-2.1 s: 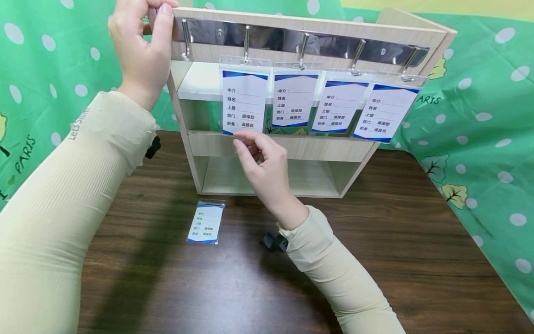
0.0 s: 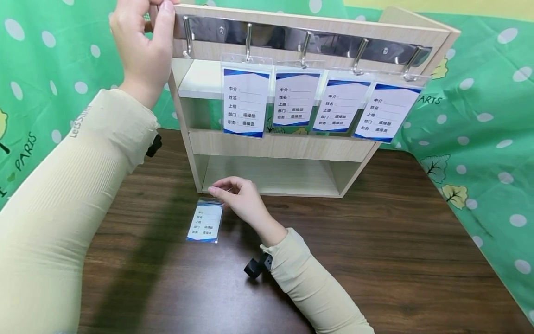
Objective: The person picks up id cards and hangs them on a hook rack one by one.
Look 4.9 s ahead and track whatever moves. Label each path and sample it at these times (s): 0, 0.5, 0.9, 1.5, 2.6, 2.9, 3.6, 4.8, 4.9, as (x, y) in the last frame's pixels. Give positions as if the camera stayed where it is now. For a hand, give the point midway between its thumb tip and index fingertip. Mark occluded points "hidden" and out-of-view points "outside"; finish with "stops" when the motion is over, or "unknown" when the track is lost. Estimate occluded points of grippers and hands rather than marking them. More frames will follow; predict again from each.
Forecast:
blue and white ID card in clear sleeve: (205, 222) (205, 222) (205, 222) (206, 221) (204, 228) (205, 227) (204, 226) (208, 207) (207, 203)
right hand: (218, 189) (218, 200) (219, 208) (221, 218) (219, 220) (218, 218) (220, 217) (218, 192) (217, 189)

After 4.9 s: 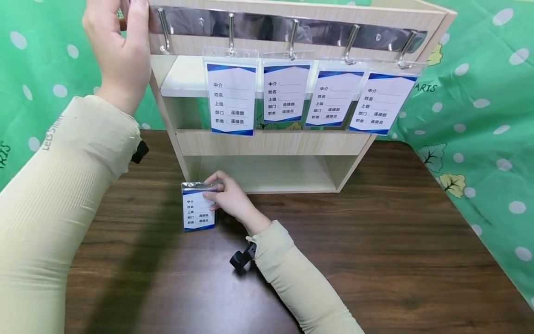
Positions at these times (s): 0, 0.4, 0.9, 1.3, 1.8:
blue and white ID card in clear sleeve: (199, 207) (193, 198) (194, 175) (193, 157) hidden
right hand: (210, 191) (202, 180) (203, 156) (198, 135) unknown

